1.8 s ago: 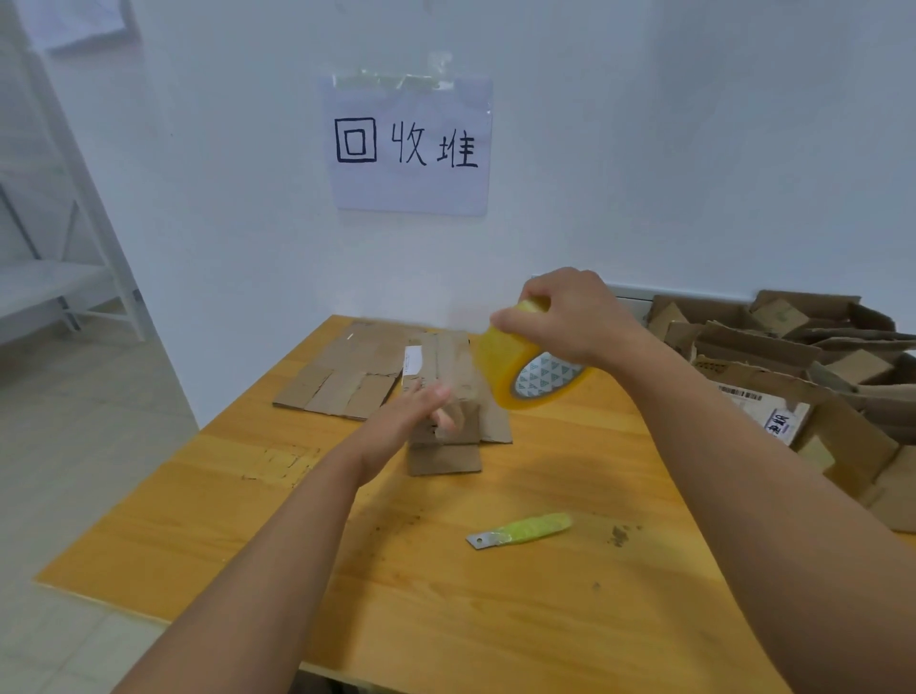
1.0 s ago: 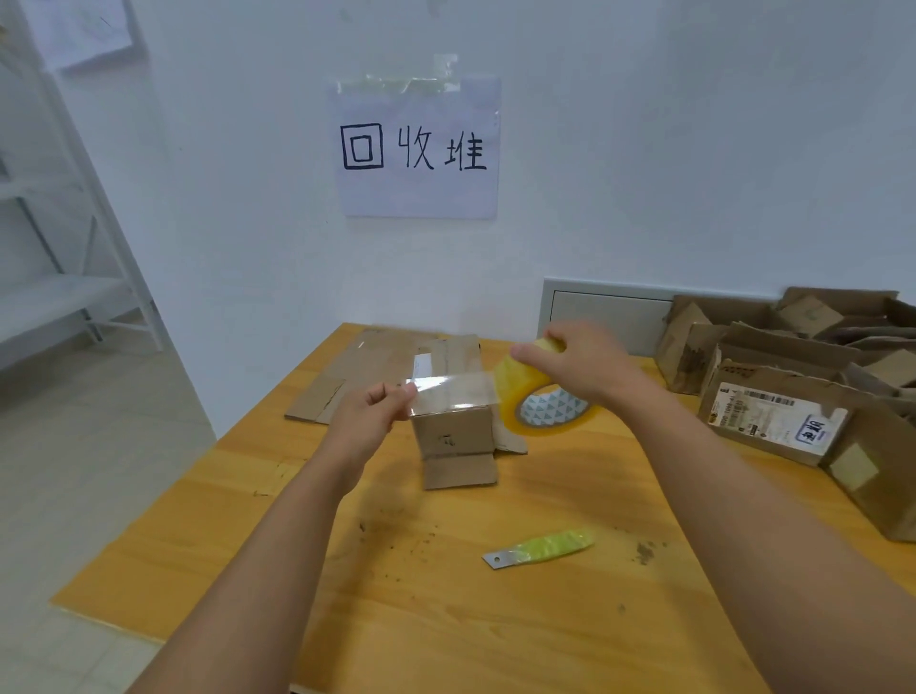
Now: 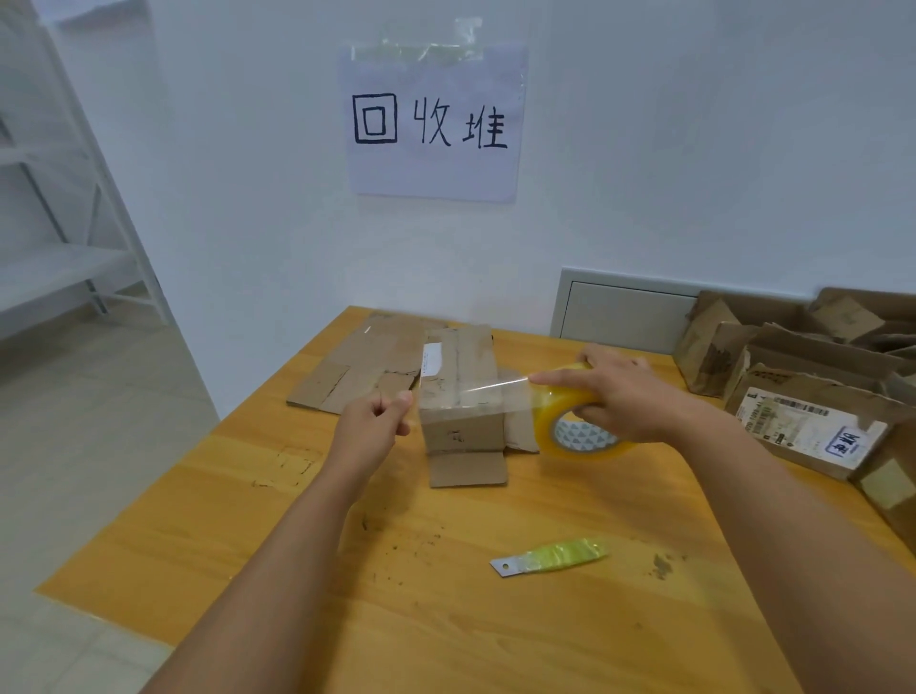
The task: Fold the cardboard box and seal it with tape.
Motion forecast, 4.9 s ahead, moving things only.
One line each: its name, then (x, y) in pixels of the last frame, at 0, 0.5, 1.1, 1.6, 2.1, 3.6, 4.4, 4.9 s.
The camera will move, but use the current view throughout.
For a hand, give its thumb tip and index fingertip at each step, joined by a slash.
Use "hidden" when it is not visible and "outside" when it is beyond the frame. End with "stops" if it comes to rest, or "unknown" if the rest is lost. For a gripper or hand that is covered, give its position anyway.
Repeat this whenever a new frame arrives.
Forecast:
yellow packing tape roll: (585, 416) (593, 420) (602, 432) (610, 425) (652, 433) (651, 417) stops
yellow-green utility knife: (550, 558) (550, 558) (550, 558) (550, 558) (550, 558) (568, 383) (554, 411) (545, 424)
left hand: (407, 390)/(410, 420) (420, 393)/(415, 426) (437, 417)/(469, 392) (508, 432)/(495, 410) (497, 430)/(493, 405) (489, 422)/(487, 393) stops
right hand: (570, 398)/(527, 367) (580, 402)/(535, 375) (591, 412)/(538, 391) (621, 437)/(636, 386) (659, 436)/(681, 401) (564, 401)/(563, 394) (543, 420)/(542, 405) (536, 431)/(529, 419)

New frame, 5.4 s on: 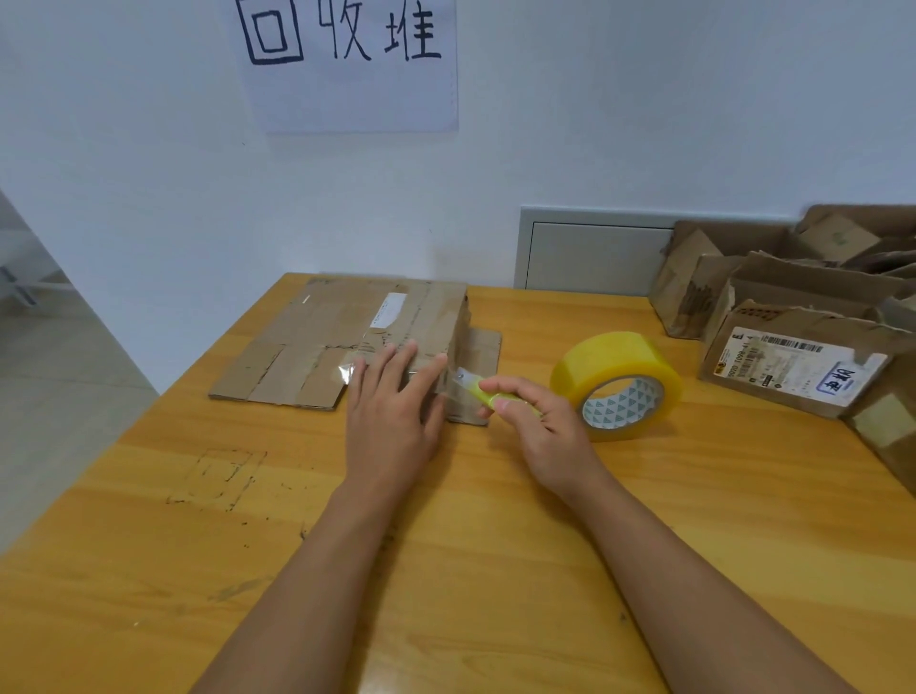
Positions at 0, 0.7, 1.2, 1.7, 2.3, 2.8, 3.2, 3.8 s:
yellow-green utility knife: (497, 398) (498, 398) (525, 546) stops
left hand: (437, 396)/(437, 358) (420, 399)/(432, 353) (439, 400)/(435, 356) (441, 395)/(436, 357) (439, 399)/(436, 360) (439, 398)/(435, 358) (429, 405)/(429, 350) (406, 395)/(394, 338)
right hand: (495, 400)/(475, 386) (528, 395)/(490, 383) (523, 475)/(512, 466) (471, 357)/(490, 384) (489, 463)/(507, 468) (487, 469)/(512, 411) (444, 408)/(449, 360) (453, 406)/(465, 357)

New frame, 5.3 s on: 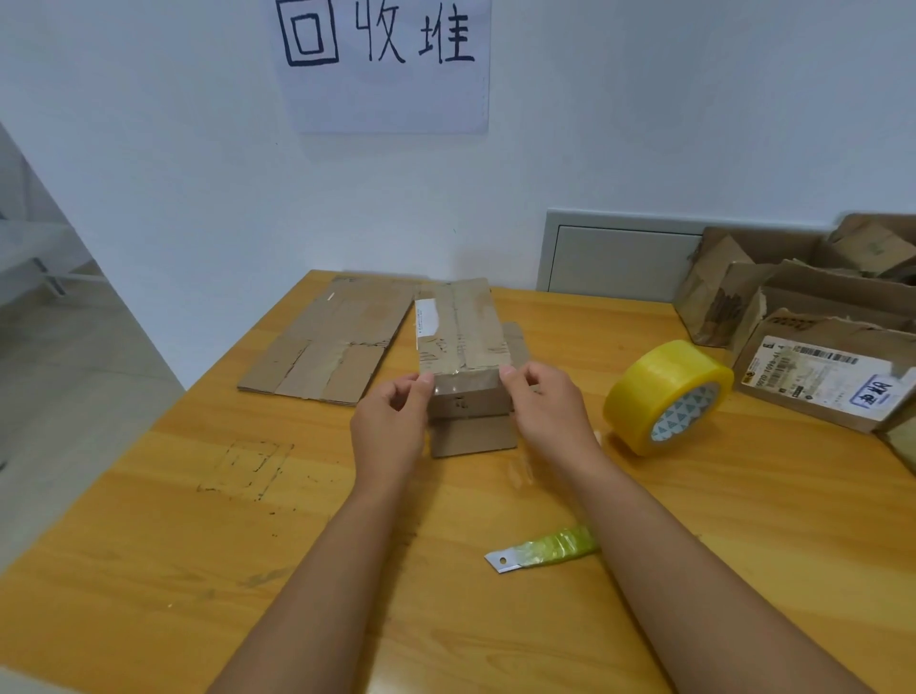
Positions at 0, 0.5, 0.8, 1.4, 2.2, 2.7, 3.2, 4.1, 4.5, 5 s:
small printed cardboard box: (464, 362) (464, 360) (465, 360) (465, 359) (465, 357) (467, 358) (466, 359) (425, 331) (431, 306) (445, 329)
left hand: (425, 373)/(436, 391) (425, 382)/(425, 397) (426, 378)/(424, 352) (418, 385)/(431, 357) (443, 384)/(438, 370) (422, 378)/(436, 362) (416, 372)/(435, 358) (349, 275)/(339, 254) (332, 296)/(319, 292) (342, 348)/(342, 373)
right hand: (506, 362)/(511, 400) (503, 373)/(517, 399) (503, 373)/(501, 345) (514, 378)/(489, 353) (496, 375)/(489, 368) (525, 391)/(491, 363) (528, 388)/(490, 354) (496, 376)/(459, 324) (527, 355)/(508, 360) (542, 349)/(554, 368)

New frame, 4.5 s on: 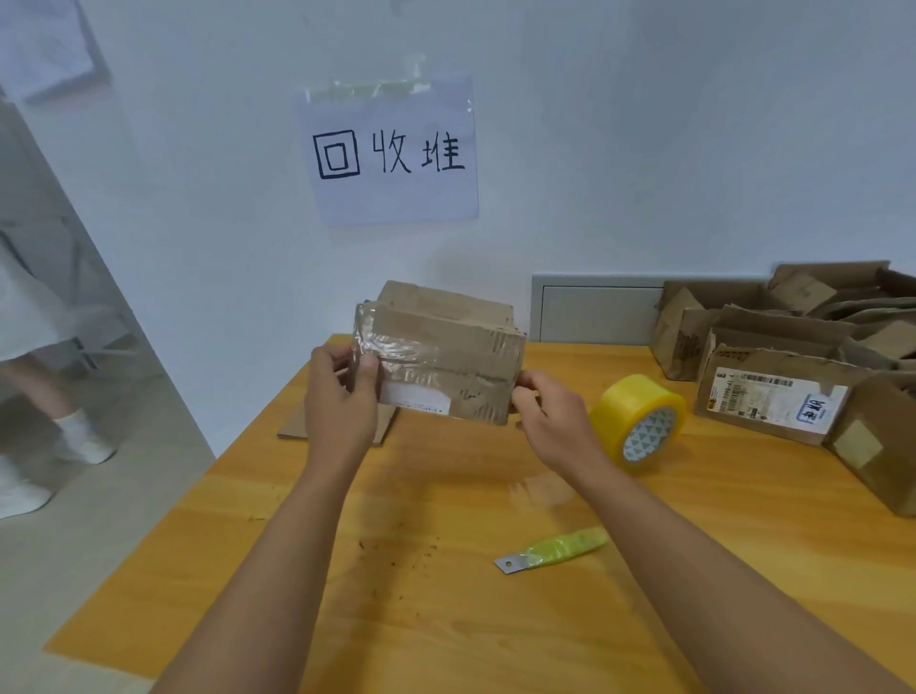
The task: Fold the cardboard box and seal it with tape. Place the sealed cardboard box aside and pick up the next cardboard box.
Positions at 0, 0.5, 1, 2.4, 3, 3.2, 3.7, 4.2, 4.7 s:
small printed cardboard box: (439, 356) (451, 373) (448, 335) (563, 313) (571, 332) stops
cardboard box with white shipping label: (299, 418) (299, 418) (299, 418) (299, 418) (299, 418) (299, 418) (299, 418) (364, 391) (388, 379)
left hand: (365, 352)/(355, 350) (373, 392)/(373, 411) (389, 398)/(388, 387) (540, 352)/(515, 320) (547, 388)/(538, 345) (553, 381)/(540, 338) (477, 389)/(462, 345) (388, 431)/(361, 407) (341, 402)/(342, 424)
right hand: (516, 391)/(502, 396) (527, 385)/(538, 399) (548, 369)/(530, 347) (591, 351)/(587, 332) (598, 361)/(589, 338) (598, 320)/(592, 294) (494, 350)/(494, 303) (409, 455)/(418, 422) (422, 435)/(441, 399)

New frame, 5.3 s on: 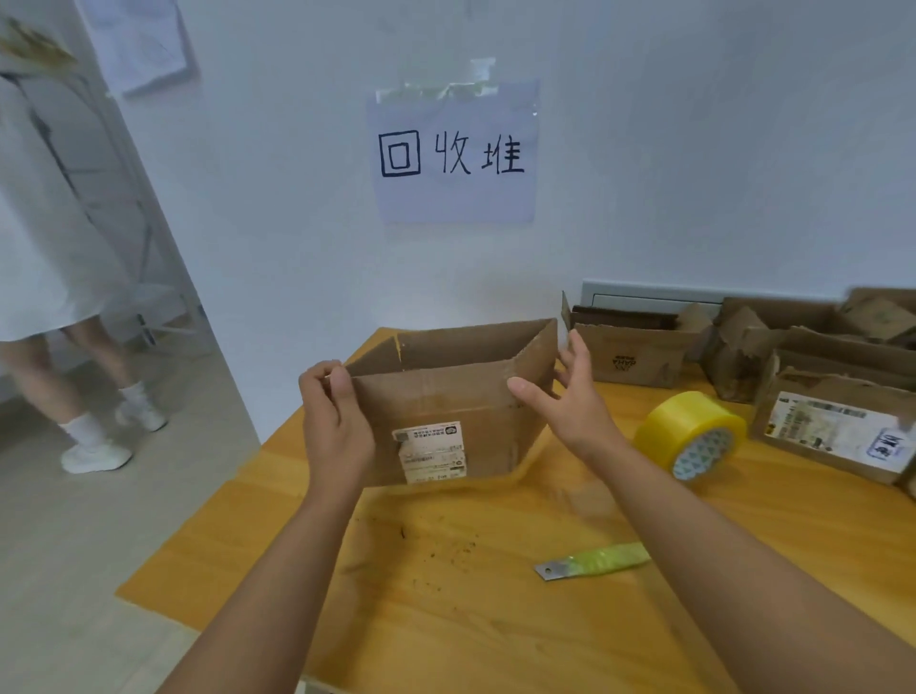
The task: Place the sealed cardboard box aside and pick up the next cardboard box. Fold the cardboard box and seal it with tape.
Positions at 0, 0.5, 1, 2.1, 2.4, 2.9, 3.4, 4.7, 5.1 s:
yellow packing tape roll: (690, 439) (690, 439) (690, 439) (690, 439) (690, 439) (690, 439) (690, 439) (700, 429) (644, 457)
cardboard box with white shipping label: (444, 411) (476, 421) (471, 419) (471, 429) (472, 422) (460, 432) (453, 462) (466, 451) (461, 445)
left hand: (336, 370)/(343, 366) (439, 414)/(388, 373) (410, 409)/(420, 403) (410, 395)/(408, 381) (411, 389)/(405, 376) (393, 413)/(392, 401) (415, 444)/(420, 440) (504, 475)/(472, 420) (497, 466)/(468, 416)
right hand: (510, 380)/(572, 330) (548, 397)/(549, 361) (542, 399)/(527, 387) (526, 387)/(520, 374) (524, 386)/(522, 366) (509, 408)/(509, 388) (492, 447)/(487, 422) (626, 460)/(630, 426) (598, 435)/(617, 425)

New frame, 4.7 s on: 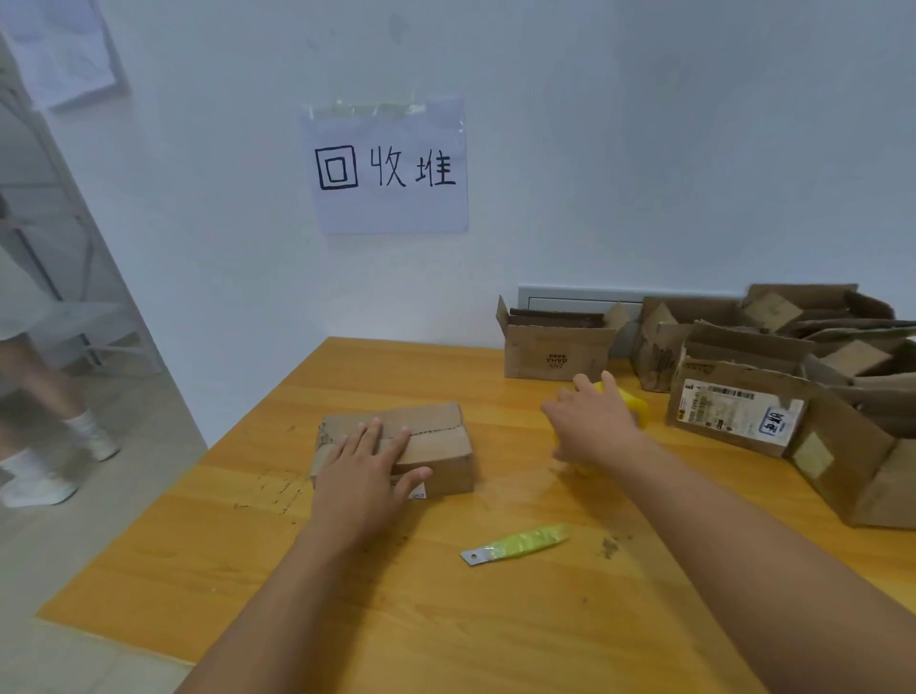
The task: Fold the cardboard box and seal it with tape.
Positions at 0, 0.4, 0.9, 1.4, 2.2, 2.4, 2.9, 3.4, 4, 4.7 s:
yellow packing tape roll: (613, 416) (559, 444) (551, 453) (545, 444) (545, 395) (541, 395) (549, 394) (540, 398) (568, 398) (572, 397)
cardboard box with white shipping label: (396, 449) (393, 443) (391, 444) (393, 446) (495, 457) stops
left hand: (427, 468)/(406, 420) (423, 461)/(403, 417) (422, 460)/(402, 415) (401, 468)/(387, 419) (499, 466)/(486, 419) (472, 431)/(482, 418) (480, 399)/(482, 420) (459, 398)/(470, 414) (444, 399)/(457, 413) (429, 396)/(430, 413)
right hand: (548, 449)/(552, 417) (518, 427)/(536, 417) (510, 419)/(515, 422) (503, 418)/(532, 417) (530, 339)/(553, 367) (531, 343)/(543, 368) (537, 341)/(546, 360) (548, 419)/(559, 397) (579, 405)/(601, 363) (575, 409)/(593, 396)

